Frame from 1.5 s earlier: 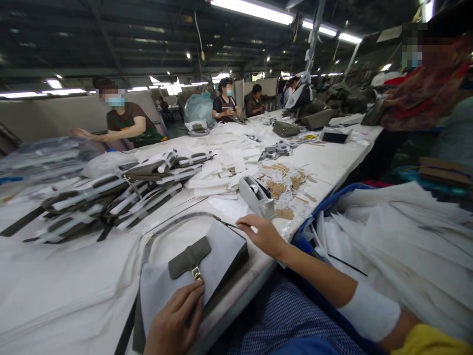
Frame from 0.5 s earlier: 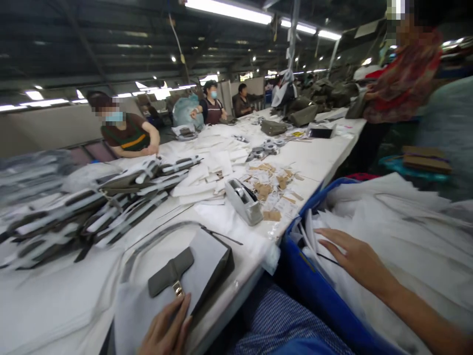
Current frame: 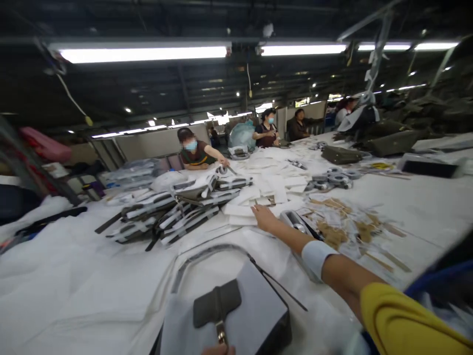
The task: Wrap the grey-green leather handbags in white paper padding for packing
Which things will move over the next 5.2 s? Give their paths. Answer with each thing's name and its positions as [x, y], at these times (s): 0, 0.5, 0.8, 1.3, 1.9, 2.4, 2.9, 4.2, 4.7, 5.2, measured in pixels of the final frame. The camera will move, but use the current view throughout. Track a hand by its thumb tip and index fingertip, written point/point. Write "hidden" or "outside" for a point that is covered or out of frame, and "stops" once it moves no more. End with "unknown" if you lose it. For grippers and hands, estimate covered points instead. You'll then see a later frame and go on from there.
grey-green leather handbag with white paper sheet: [220, 329] [220, 328] [220, 333] [205, 349] [213, 346] [218, 350] [225, 337] hidden hidden hidden
white rectangular foam pad: [242, 211] [222, 211] [220, 317] [199, 341] [211, 345] [216, 351] [227, 332] hidden hidden hidden
right hand: [255, 220]/[250, 210] [242, 222]/[231, 208] [242, 306]/[221, 292] [229, 350]/[209, 326] outside/[214, 341] outside/[220, 337] outside unknown

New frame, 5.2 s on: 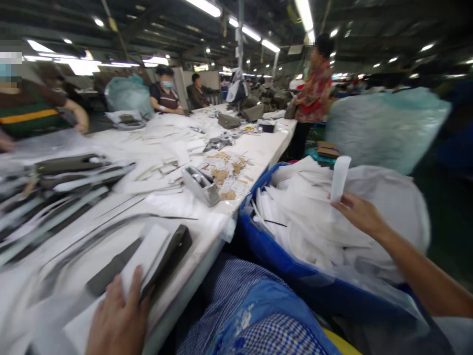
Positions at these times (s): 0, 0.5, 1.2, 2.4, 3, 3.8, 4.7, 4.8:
grey-green leather handbag with white paper sheet: hidden [128, 282] [128, 284] [124, 283] [116, 295] [102, 300] [107, 292] [108, 290]
white rectangular foam pad: hidden [131, 271] [129, 275] [127, 282] [111, 291] [93, 298] [97, 290] [98, 288]
thin white paper strip: [339, 179] [167, 292] [161, 287] [188, 257] [172, 281] hidden hidden hidden
right hand: [333, 200]/[331, 197] [187, 267]/[173, 270] [167, 269]/[139, 275] [184, 244]/[183, 239] [167, 255]/[169, 243] [195, 228]/[195, 229] [158, 257]/[146, 259] [168, 249]/[157, 252]

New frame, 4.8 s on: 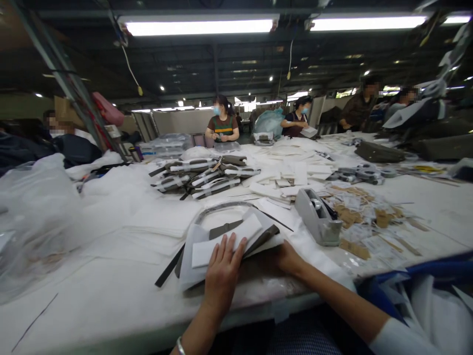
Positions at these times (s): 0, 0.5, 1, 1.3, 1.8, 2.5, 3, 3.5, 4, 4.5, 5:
grey-green leather handbag with white paper sheet: [228, 248] [233, 255] stops
white rectangular foam pad: [227, 242] [235, 254] [235, 258] [234, 256] stops
thin white paper strip: hidden [252, 216] [246, 216] [241, 210] [257, 222] [267, 261] [266, 251] [269, 264] [267, 258] [270, 266] [273, 280]
left hand: [237, 259]/[246, 241] [247, 268]/[259, 254] [243, 275]/[255, 261] [243, 274]/[256, 259] [242, 273]/[255, 257] [257, 282]/[262, 248] [261, 279]/[268, 257] stops
right hand: [268, 253]/[259, 247] [253, 220]/[248, 218] [241, 217]/[245, 215] [236, 213]/[240, 215] [258, 230]/[249, 230] [274, 269]/[258, 266] [262, 233]/[258, 238] [247, 236]/[250, 239] [297, 307]/[284, 283] [286, 299]/[286, 304] [285, 321]/[285, 325]

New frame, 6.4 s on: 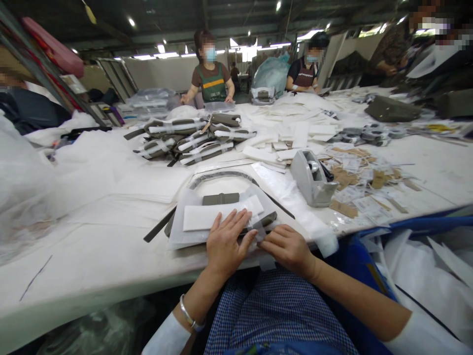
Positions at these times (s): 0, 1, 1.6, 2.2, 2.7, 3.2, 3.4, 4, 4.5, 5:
thin white paper strip: [258, 229] [256, 218] [256, 224] [251, 221] [252, 215] [253, 216] [252, 216] [252, 216] [251, 215] [248, 216]
piece of clear tape: hidden hidden hidden hidden hidden [316, 174] [324, 168] [331, 203] [327, 212] [248, 215]
left hand: [252, 231]/[252, 213] [237, 228]/[252, 219] [244, 231]/[253, 219] [243, 231]/[251, 221] [242, 231]/[249, 220] [242, 232]/[249, 220] stops
right hand: [264, 246]/[258, 245] [258, 259]/[258, 257] [263, 222]/[255, 225] [248, 213]/[250, 211] [307, 175]/[305, 173] [319, 162]/[319, 167] [333, 160]/[330, 165] [333, 200]/[335, 201] [335, 218]/[330, 219] [254, 226]/[258, 220]

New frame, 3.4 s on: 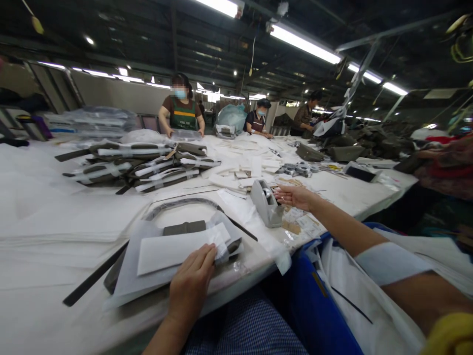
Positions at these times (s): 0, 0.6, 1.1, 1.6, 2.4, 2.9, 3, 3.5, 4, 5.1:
grey-green leather handbag with white paper sheet: [180, 252] [180, 254] [179, 251] [179, 251] [178, 249] [182, 249] [181, 249] [183, 248] [180, 250] [185, 241]
white rectangular foam pad: [183, 249] [184, 249] [182, 249] [182, 248] [180, 247] [185, 247] [184, 246] [185, 248] [183, 247] [183, 235]
thin white paper strip: [219, 244] [219, 244] [217, 243] [214, 244] [218, 248] [219, 246] [217, 245] [218, 242] [216, 246] [213, 220]
piece of clear tape: [274, 194] [282, 223] [279, 231] [214, 243] [214, 243] [216, 241] [212, 238] [213, 239] hidden hidden
left hand: [209, 263]/[216, 248] [210, 262]/[216, 247] [211, 260]/[217, 249] [212, 262]/[216, 250] [210, 260]/[214, 249] [210, 259]/[214, 249] [209, 260]/[214, 248] [208, 260]/[216, 247] [210, 261]/[216, 250] [175, 275]/[177, 249]
right hand: [279, 188]/[278, 192] [283, 220]/[285, 221] [285, 236]/[282, 237] [221, 254]/[225, 246] [218, 247]/[217, 245] [212, 243]/[211, 229] [210, 238]/[210, 226] [208, 240]/[198, 221] [216, 254]/[205, 237] [216, 262]/[221, 255]

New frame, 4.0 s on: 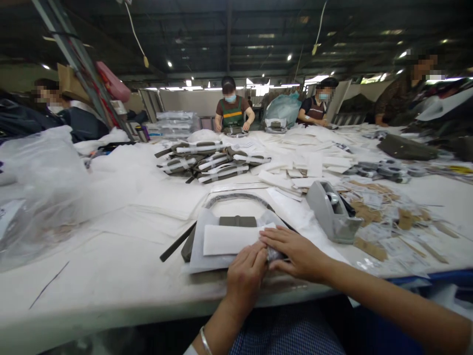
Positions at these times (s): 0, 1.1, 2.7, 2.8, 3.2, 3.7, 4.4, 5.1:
grey-green leather handbag with white paper sheet: [236, 242] [241, 234] [246, 211] [255, 218] [267, 241] [265, 251] stops
white rectangular foam pad: [239, 240] [240, 228] [244, 204] [250, 211] [269, 238] [267, 249] stops
thin white paper strip: [271, 247] [268, 220] [273, 193] [283, 200] [306, 226] hidden hidden [300, 243]
thin white paper strip: hidden hidden [249, 280] [247, 270] [241, 237] [236, 207] [235, 210] [243, 208]
left hand: [264, 260]/[270, 251] [231, 263]/[235, 240] [232, 239]/[234, 221] [238, 243]/[243, 225] [252, 267]/[265, 257] [255, 276]/[268, 265] [254, 274]/[263, 259] [250, 273]/[261, 258]
right hand: [270, 255]/[259, 235] [272, 264]/[276, 258] [232, 238]/[226, 227] unknown

